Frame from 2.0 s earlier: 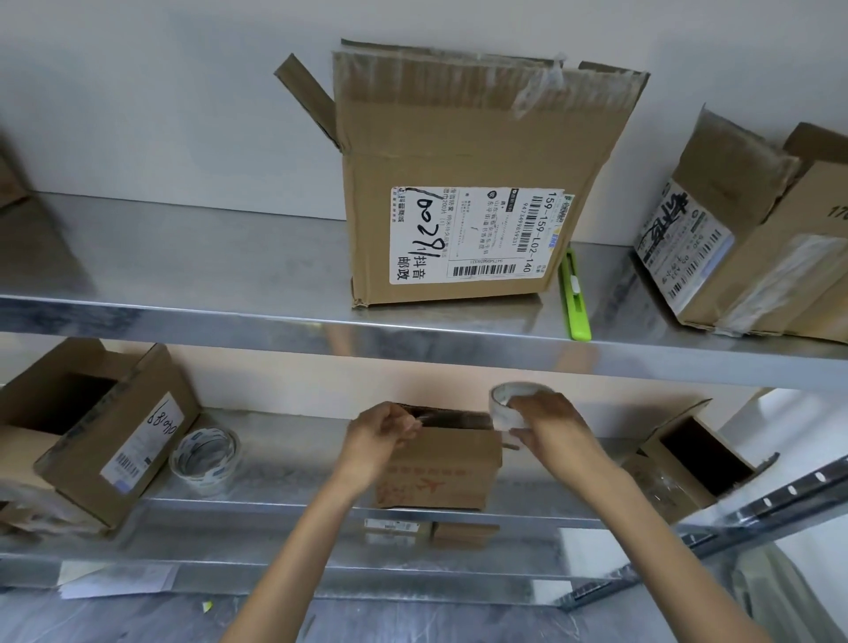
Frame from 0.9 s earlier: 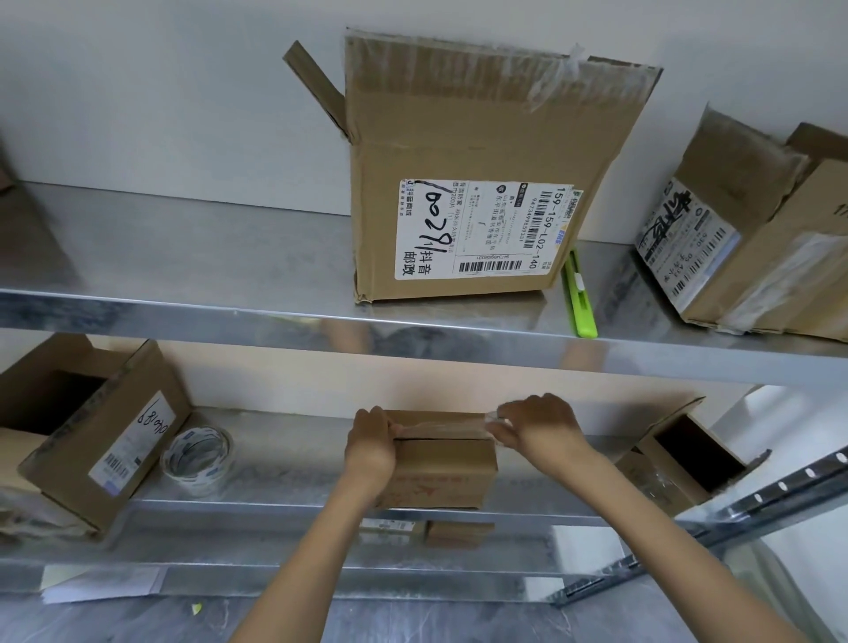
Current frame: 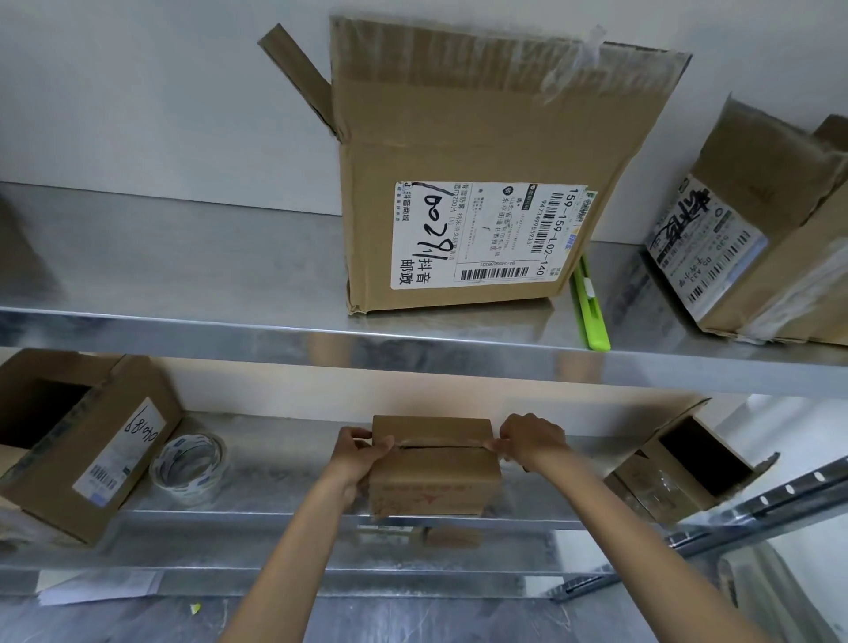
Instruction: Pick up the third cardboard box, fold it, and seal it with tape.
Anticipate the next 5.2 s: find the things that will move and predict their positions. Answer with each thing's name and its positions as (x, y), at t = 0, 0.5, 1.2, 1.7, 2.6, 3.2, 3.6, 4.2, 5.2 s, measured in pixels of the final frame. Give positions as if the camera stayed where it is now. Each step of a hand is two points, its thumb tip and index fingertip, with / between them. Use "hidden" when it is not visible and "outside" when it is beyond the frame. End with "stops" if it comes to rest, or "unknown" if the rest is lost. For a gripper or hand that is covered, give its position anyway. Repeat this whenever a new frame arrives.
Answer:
small brown cardboard box with red print: (433, 464) (433, 463) (422, 443) (449, 455) (430, 456) (425, 459) (429, 458) (457, 464) (438, 467)
thin roll of clear tape: (513, 453) (511, 458) (519, 429) (514, 434) (505, 444) (498, 448) (500, 451) hidden (536, 461)
left hand: (395, 438)/(373, 437) (483, 487)/(460, 424) (481, 467)/(491, 389) (452, 483)/(426, 402) (431, 486)/(398, 408) (410, 401)/(421, 387) (474, 484)/(463, 388) (445, 492)/(415, 414) (419, 508)/(392, 431)
right hand: (482, 436)/(506, 451) (484, 437)/(504, 450) (503, 412)/(517, 436) (472, 403)/(501, 411) (470, 411)/(506, 435) (466, 412)/(505, 437) (468, 412)/(501, 440) (480, 402)/(514, 419) (490, 435)/(533, 450)

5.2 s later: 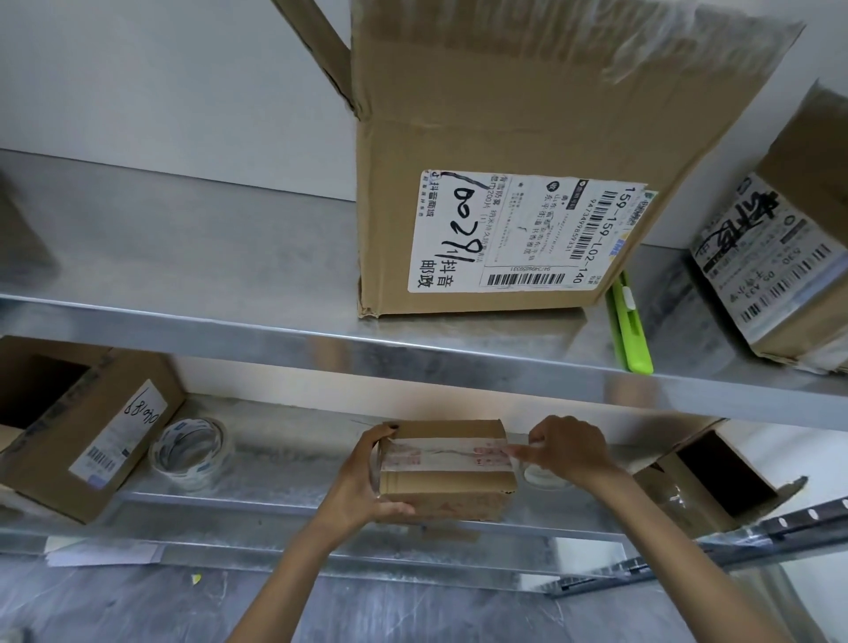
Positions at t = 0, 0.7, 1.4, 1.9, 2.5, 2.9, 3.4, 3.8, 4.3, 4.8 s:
small brown cardboard box with red print: (444, 469) (447, 473) (447, 473) (446, 473) (464, 452) (465, 458) (455, 459) (434, 442) stops
thin roll of clear tape: (547, 471) (540, 480) (542, 479) (541, 484) hidden hidden hidden (518, 431) (514, 442) (507, 450)
left hand: (422, 513)/(398, 430) (366, 435)/(377, 444) (380, 550)/(327, 483) (506, 511)/(496, 418) (483, 496)/(463, 400) (480, 506)/(452, 403) (474, 429)/(453, 394) (419, 413)/(408, 387) (424, 409)/(408, 376) (468, 448)/(482, 402)
right hand: (501, 440)/(545, 458) (501, 445)/(537, 471) (502, 446)/(534, 471) (509, 454)/(534, 478) (552, 398)/(590, 420) (517, 423)/(552, 443) (503, 427)/(536, 453) (507, 411)/(543, 441) (490, 420)/(530, 441) (486, 413)/(514, 447)

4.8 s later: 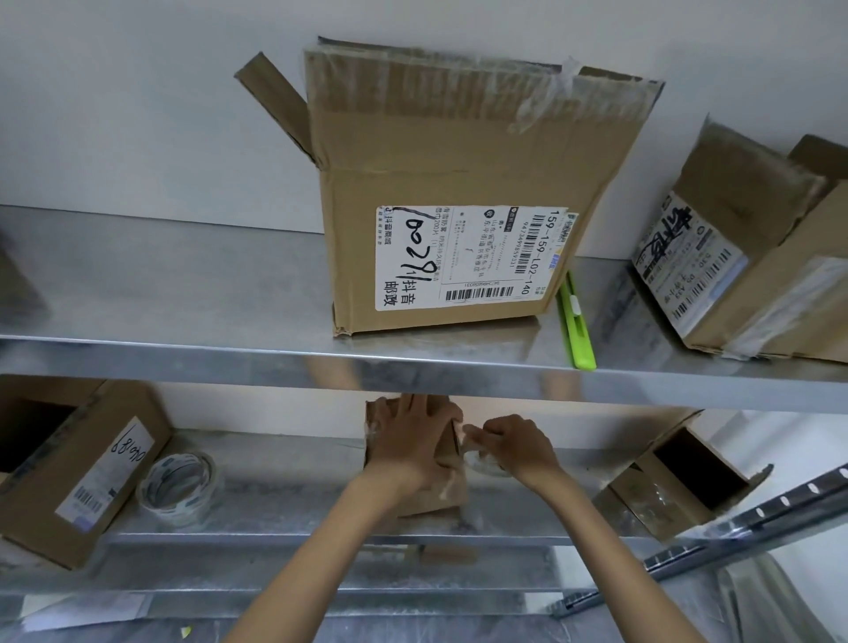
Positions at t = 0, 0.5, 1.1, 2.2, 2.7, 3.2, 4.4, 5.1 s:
small brown cardboard box with red print: (416, 457) (450, 484) (447, 482) (455, 485) (455, 483) (440, 482) stops
thin roll of clear tape: (489, 459) (469, 454) (485, 439) stops
green utility knife: (576, 321) (576, 321) (576, 321) (568, 326) (714, 610) (498, 475) (461, 525) (464, 519)
left hand: (452, 460)/(461, 414) (445, 516)/(411, 450) (415, 449)/(409, 450) (388, 466)/(408, 462) (419, 456)/(422, 447) (420, 456)/(425, 455) (417, 463)/(421, 465) (418, 463)/(422, 466)
right hand: (467, 424)/(495, 455) (455, 446)/(476, 451) (477, 454)/(483, 459) (596, 345)/(573, 326) (643, 522)/(623, 530) (481, 464)/(481, 447) (447, 503)/(446, 504) (448, 494)/(447, 498)

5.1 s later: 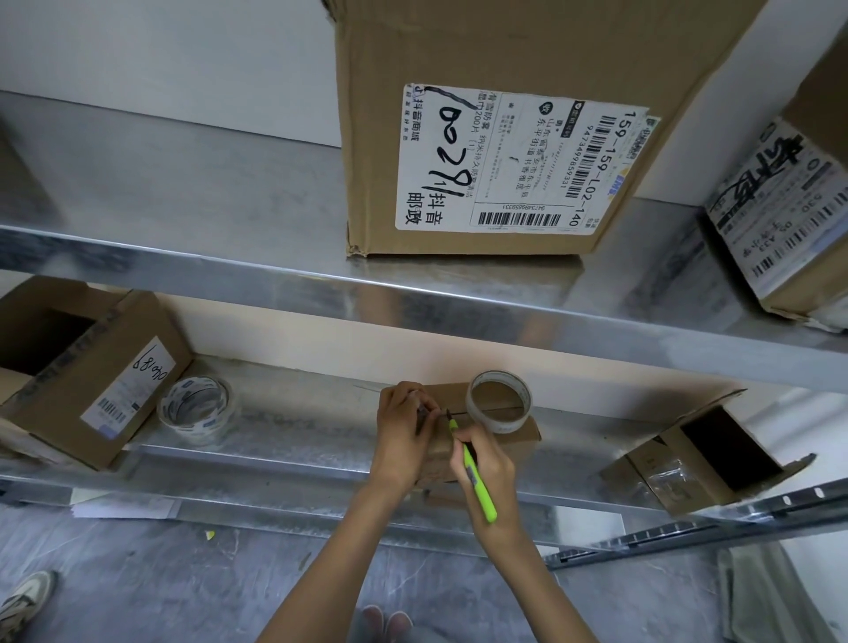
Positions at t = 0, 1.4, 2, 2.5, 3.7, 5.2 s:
small brown cardboard box with red print: (458, 432) (464, 438) (471, 444) (459, 436) (474, 448) (477, 454)
thin roll of clear tape: (498, 400) (498, 400) (498, 400) (498, 400) (498, 404) (517, 415)
green utility knife: (473, 471) (613, 521) (607, 258) (631, 254) stops
left hand: (431, 411)/(435, 415) (437, 408)/(433, 408) (439, 402)/(434, 406) (444, 400)/(439, 403) (473, 420)/(461, 386) (373, 397)/(383, 387)
right hand: (460, 444)/(458, 448) (576, 457)/(581, 442) (619, 255)/(619, 216) (479, 427)/(483, 398) (459, 411)/(491, 391) (519, 390)/(514, 393)

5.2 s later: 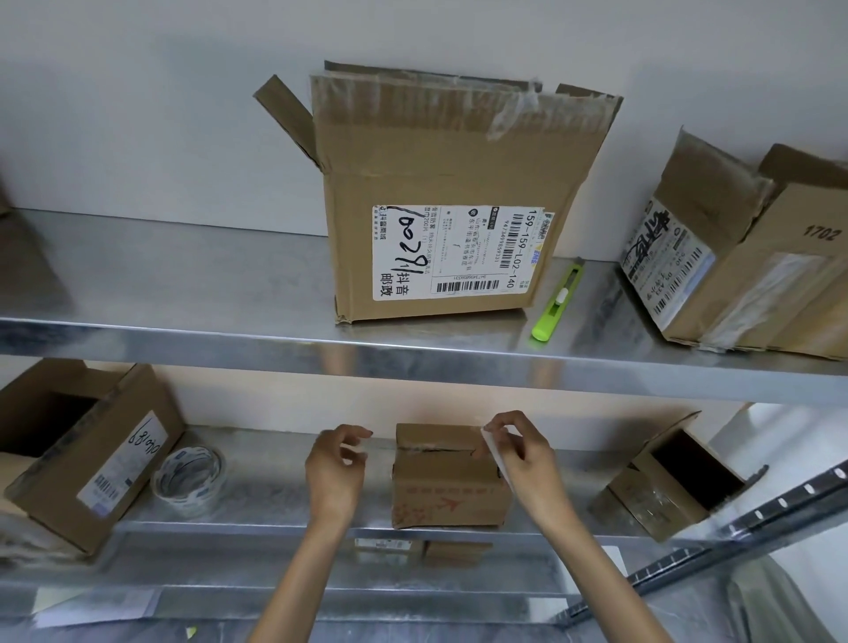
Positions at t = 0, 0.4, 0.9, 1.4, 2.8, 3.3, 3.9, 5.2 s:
small brown cardboard box with red print: (450, 475) (450, 475) (450, 475) (450, 475) (458, 481) (454, 476) (456, 464) (437, 463)
thin roll of clear tape: (497, 453) (484, 459) (510, 436) (530, 429) (588, 298) (596, 300) stops
left hand: (362, 449)/(370, 438) (473, 432)/(470, 419) (486, 429)/(479, 431) (472, 411)/(470, 413) (403, 436)/(412, 433) (403, 440)/(403, 439) (396, 444)/(406, 448) (375, 421)/(390, 431)
right hand: (493, 428)/(489, 430) (469, 436)/(468, 439) (491, 451)/(500, 394) (492, 432)/(487, 424) (601, 326)/(608, 302) (423, 489)/(427, 456) (458, 451)/(463, 416) (389, 496)/(388, 434)

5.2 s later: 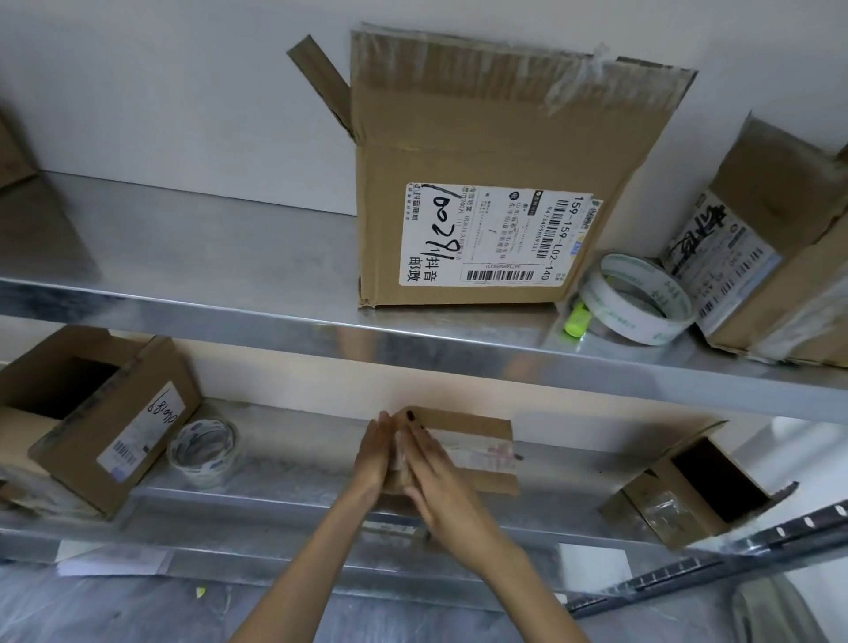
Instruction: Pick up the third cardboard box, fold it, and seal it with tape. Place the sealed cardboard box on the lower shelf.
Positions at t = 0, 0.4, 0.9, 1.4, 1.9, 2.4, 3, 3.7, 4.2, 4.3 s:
small brown cardboard box with red print: (450, 453) (438, 459) (440, 464) (443, 449) (446, 459) (510, 622) outside (550, 542) (544, 531) (549, 539)
left hand: (390, 407)/(403, 418) (386, 423)/(375, 413) (384, 422)/(384, 413) (415, 406)/(388, 399) (419, 420)/(421, 420) (484, 562)/(498, 524) outside (562, 556)/(563, 507) (543, 542)/(546, 505) (546, 564)/(538, 529)
right hand: (401, 484)/(403, 422) (409, 468)/(401, 447) (488, 473)/(486, 433) (428, 460)/(420, 418) (471, 446)/(489, 414) (590, 606)/(559, 578) outside (587, 540)/(574, 535) (584, 534)/(593, 531) (586, 556)/(590, 547)

